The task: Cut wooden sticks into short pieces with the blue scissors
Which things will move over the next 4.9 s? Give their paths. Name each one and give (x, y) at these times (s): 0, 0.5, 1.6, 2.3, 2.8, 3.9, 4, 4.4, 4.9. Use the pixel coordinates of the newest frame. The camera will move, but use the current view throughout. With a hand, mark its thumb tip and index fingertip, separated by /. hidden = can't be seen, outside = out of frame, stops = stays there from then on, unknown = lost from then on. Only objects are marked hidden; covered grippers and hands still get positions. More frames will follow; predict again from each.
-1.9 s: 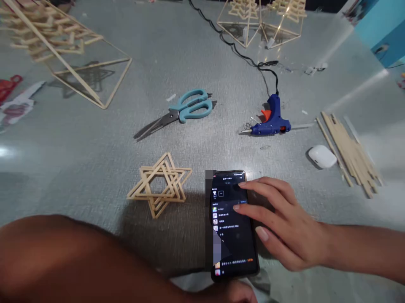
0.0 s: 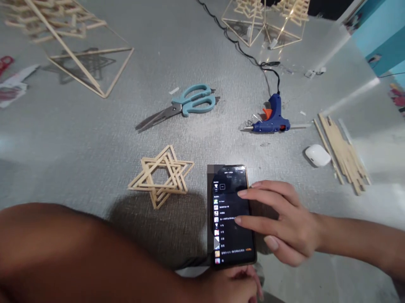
left hand: (248, 293)/(257, 297) (250, 296)/(257, 295) (253, 286)/(256, 301) stops
right hand: (267, 236)/(240, 220) (247, 218)/(225, 194) (264, 281)/(233, 254) (261, 260)/(233, 234) (265, 261)/(234, 236) (282, 241)/(253, 232) (281, 250)/(250, 238) (259, 275)/(230, 250) (280, 244)/(248, 226)

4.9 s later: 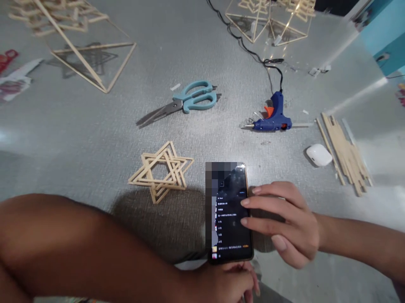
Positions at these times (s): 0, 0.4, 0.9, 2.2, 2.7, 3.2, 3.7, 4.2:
right hand: (277, 241)/(246, 224) (265, 259)/(234, 238) (279, 259)/(253, 250) (288, 269)/(250, 250) (279, 253)/(248, 243) (281, 254)/(254, 245) (283, 257)/(260, 250) (281, 256)/(268, 253)

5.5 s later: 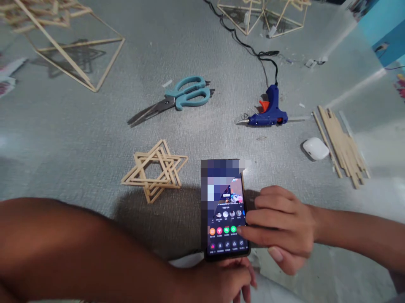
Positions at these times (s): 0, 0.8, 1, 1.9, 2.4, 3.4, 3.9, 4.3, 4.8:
right hand: (270, 247)/(242, 233) (248, 240)/(225, 224) (259, 250)/(230, 230) (247, 246)/(222, 229) (248, 248)/(221, 230) (243, 242)/(217, 226) (266, 251)/(234, 229) (249, 234)/(225, 217) (239, 258)/(215, 228)

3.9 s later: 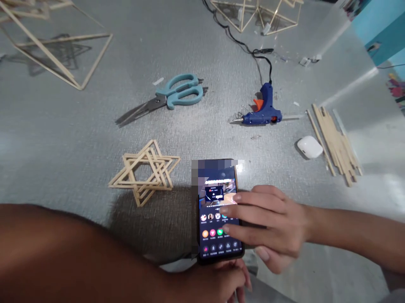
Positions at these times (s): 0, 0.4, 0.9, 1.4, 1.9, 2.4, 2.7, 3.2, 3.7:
right hand: (259, 253)/(228, 231) (243, 236)/(219, 219) (233, 260)/(208, 230) (276, 249)/(242, 234) (255, 234)/(232, 219) (266, 272)/(228, 237) (265, 237)/(236, 220) (258, 264)/(225, 238) (263, 238)/(232, 221)

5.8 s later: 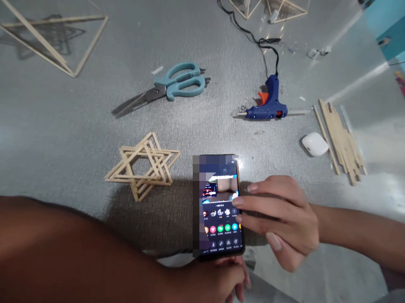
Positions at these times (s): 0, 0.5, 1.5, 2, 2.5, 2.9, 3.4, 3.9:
right hand: (272, 233)/(239, 221) (276, 243)/(266, 248) (268, 237)/(286, 254) (268, 242)/(281, 253) (287, 281)/(240, 252) (287, 283)/(235, 254) (253, 263)/(222, 241) (248, 238)/(222, 214)

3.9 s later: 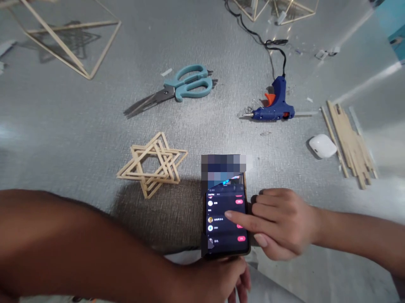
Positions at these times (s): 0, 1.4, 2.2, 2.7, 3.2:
right hand: (254, 238)/(228, 214) (255, 224)/(232, 202) (258, 246)/(229, 220) (258, 235)/(229, 211) (257, 232)/(229, 207)

